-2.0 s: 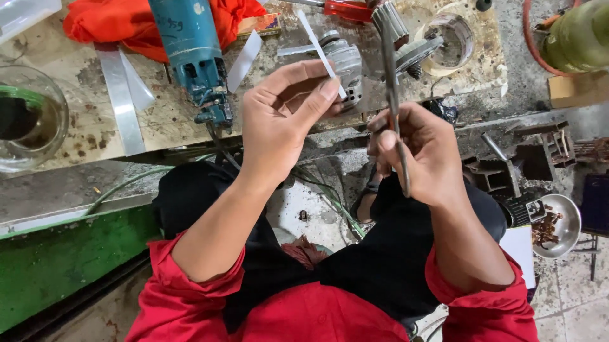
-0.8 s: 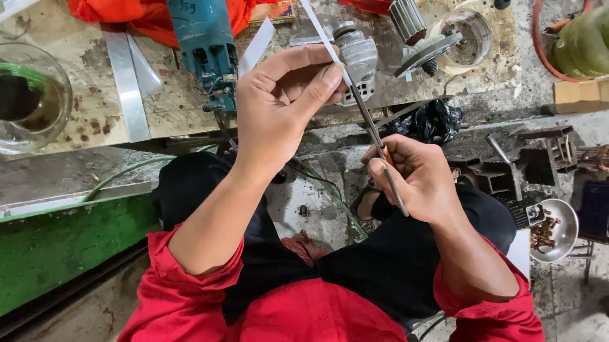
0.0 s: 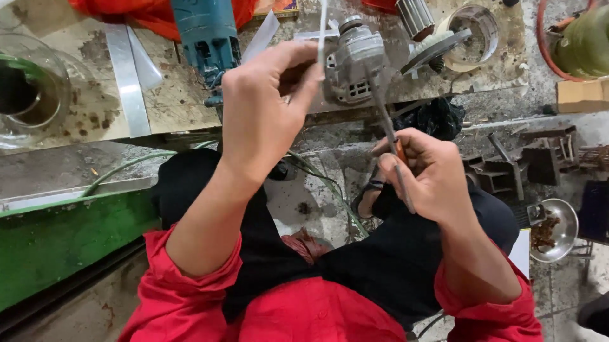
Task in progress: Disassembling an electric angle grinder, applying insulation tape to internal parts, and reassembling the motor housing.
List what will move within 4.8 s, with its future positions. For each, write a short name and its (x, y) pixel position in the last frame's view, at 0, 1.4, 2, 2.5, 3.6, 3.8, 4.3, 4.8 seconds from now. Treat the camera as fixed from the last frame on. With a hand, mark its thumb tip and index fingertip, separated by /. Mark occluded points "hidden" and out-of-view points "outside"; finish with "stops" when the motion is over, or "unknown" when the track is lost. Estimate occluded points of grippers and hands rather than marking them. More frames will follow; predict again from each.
orange-handled metal scissors: (389, 131) (411, 116) (462, 92) (508, 93) (394, 118) (385, 123) (378, 131) (379, 131)
short thin white plastic strip: (323, 28) (300, 50) stops
wide white plastic piece: (261, 37) (306, 35) (408, 90) (427, 91) (351, 27) stops
left hand: (318, 71)/(322, 56) (288, 53)/(294, 3) (396, 102)/(386, 78) (396, 121)/(400, 99) (351, 74)/(345, 42) (351, 79)/(344, 47) (352, 81)/(346, 55) (353, 81)/(348, 58)
right hand: (385, 153)/(378, 156) (401, 143)/(400, 139) (400, 127)/(418, 115) (444, 115)/(458, 100) (393, 148)/(381, 143) (385, 154)/(372, 148) (373, 155)/(363, 152) (374, 156)/(364, 154)

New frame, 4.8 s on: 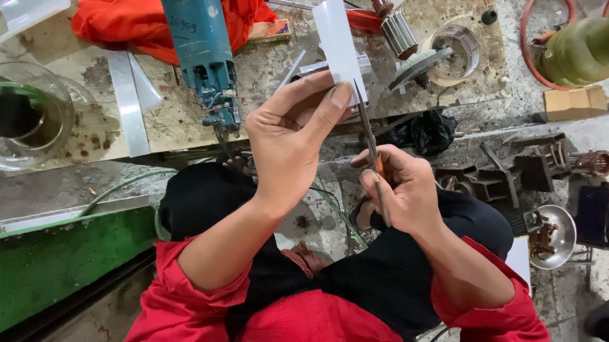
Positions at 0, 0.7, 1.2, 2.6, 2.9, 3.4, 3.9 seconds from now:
wide white plastic piece: (340, 52) (347, 57) (343, 58) (354, 89) (345, 100) (355, 108) (360, 113)
left hand: (342, 99)/(336, 78) (347, 107)/(342, 81) (343, 104)/(335, 76) (351, 109)/(342, 88) (332, 95)/(322, 74) (342, 103)/(331, 83) (348, 107)/(339, 86)

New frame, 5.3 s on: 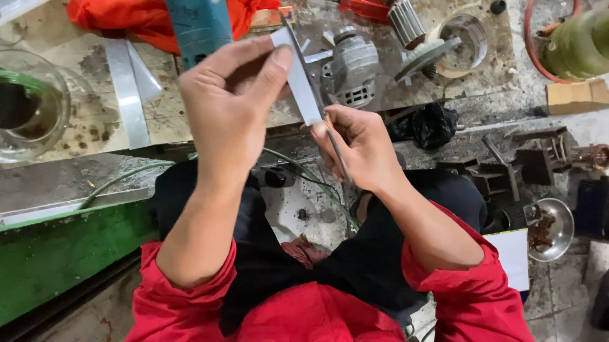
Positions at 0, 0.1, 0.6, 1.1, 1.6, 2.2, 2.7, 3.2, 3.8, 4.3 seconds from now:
orange-handled metal scissors: (315, 95) (317, 94) (535, 36) (505, 23) (496, 28) stops
wide white plastic piece: (298, 78) (299, 70) (300, 30) (310, 57) stops
long thin white plastic strip: hidden hidden hidden hidden (330, 15) (387, 65) (453, 23) (418, 68) (400, 94) (395, 83)
small black rubber ring: (301, 73) (301, 73) (301, 73) (301, 73) hidden hidden hidden (386, 68) (376, 73) (382, 68)
left hand: (290, 60)/(282, 40) (284, 45)/(280, 30) (294, 35)/(295, 2) (271, 33)/(273, 3) (335, 21)/outside (350, 53)/(351, 40) (317, 81)/(305, 43) (358, 79)/(371, 52) (360, 77)/(359, 52) (370, 76)/(374, 47)
right hand: (313, 120)/(327, 143) (314, 119)/(318, 137) outside/(521, 28) (490, 38)/(515, 26) (520, 9)/outside (405, 83)/(409, 64) (480, 33)/(482, 28) (445, 80)/(454, 71) (419, 100)/(430, 93) (406, 87)/(418, 85)

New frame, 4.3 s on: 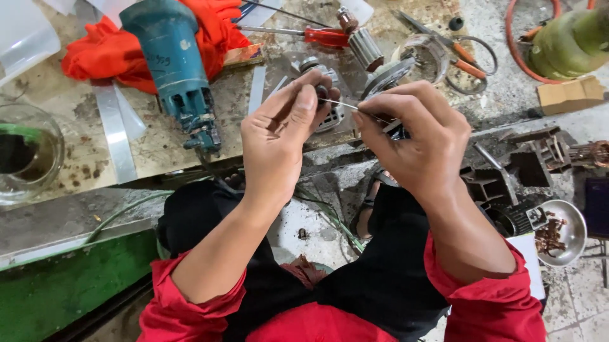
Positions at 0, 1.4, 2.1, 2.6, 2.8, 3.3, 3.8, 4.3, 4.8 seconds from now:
long thin white plastic strip: (344, 105) (358, 95) (360, 105) (359, 97) (359, 99) (358, 104) (367, 107) (375, 110) (371, 112)
small black rubber ring: (320, 95) (355, 103) (358, 112) (356, 102) (356, 104) (357, 107) (360, 111) (373, 116) (369, 115)
left hand: (316, 101)/(320, 75) (342, 115)/(334, 85) (352, 124)/(348, 99) (345, 115)/(339, 101) (345, 112)/(338, 100) (344, 116)/(340, 102) (346, 120)/(341, 107) (360, 127)/(355, 106) (360, 125)/(355, 101)
right hand: (356, 108)/(365, 105) (368, 100)/(372, 92) (375, 101)/(376, 97) (370, 105)/(373, 99) (366, 107)/(369, 100) (368, 108)/(370, 103) (378, 115)/(380, 106) (383, 116)/(387, 107) (380, 115)/(386, 111)

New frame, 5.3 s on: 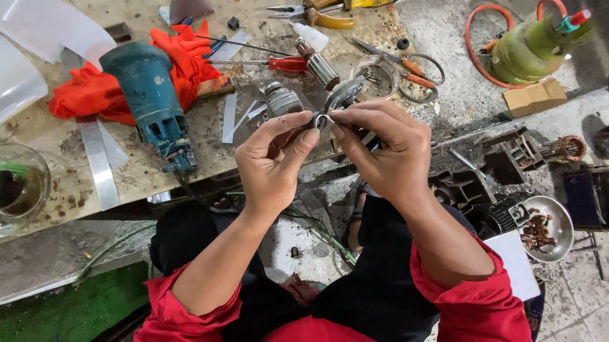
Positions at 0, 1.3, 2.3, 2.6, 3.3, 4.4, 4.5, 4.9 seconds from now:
long thin white plastic strip: (324, 117) (322, 124) hidden hidden hidden (328, 136) (328, 136) (326, 131)
small black rubber ring: (320, 122) (321, 127) (322, 124) (318, 119) (320, 126) (328, 136) stops
left hand: (314, 131)/(305, 111) (319, 136)/(311, 118) (318, 134)/(313, 118) (316, 133)/(310, 116) (321, 142)/(311, 117) (327, 149)/(318, 129) stops

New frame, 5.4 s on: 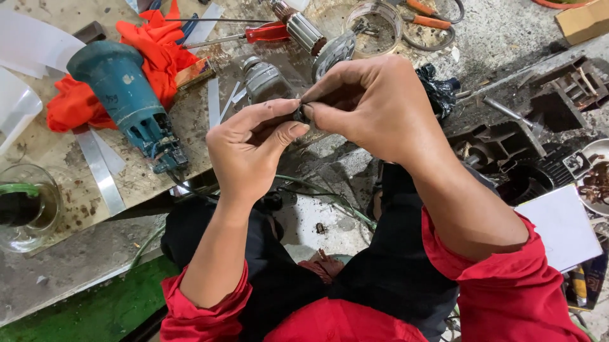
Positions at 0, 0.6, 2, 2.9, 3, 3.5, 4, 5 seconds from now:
orange-handled metal scissors: (406, 5) (406, 5) (406, 5) (406, 5) (406, 5) outside outside (308, 152)
long thin white plastic strip: (297, 102) (291, 94) (267, 117) (280, 114) (275, 110) (264, 105) (235, 103) (236, 103)
small black rubber ring: (302, 114) (265, 101) hidden hidden hidden hidden hidden hidden
left hand: (305, 126)/(292, 103) (271, 109)/(270, 88) (272, 123)/(275, 110) (279, 119)/(285, 111) (266, 116)/(280, 107) (254, 121)/(263, 100) (225, 119)/(240, 103) (233, 121)/(237, 103)
right hand: (307, 109)/(304, 102) (319, 98)/(313, 95) (297, 122)/(298, 108) (303, 108)/(298, 102) (341, 63)/(334, 54) (426, 18)/outside outside (296, 184)/(300, 176)

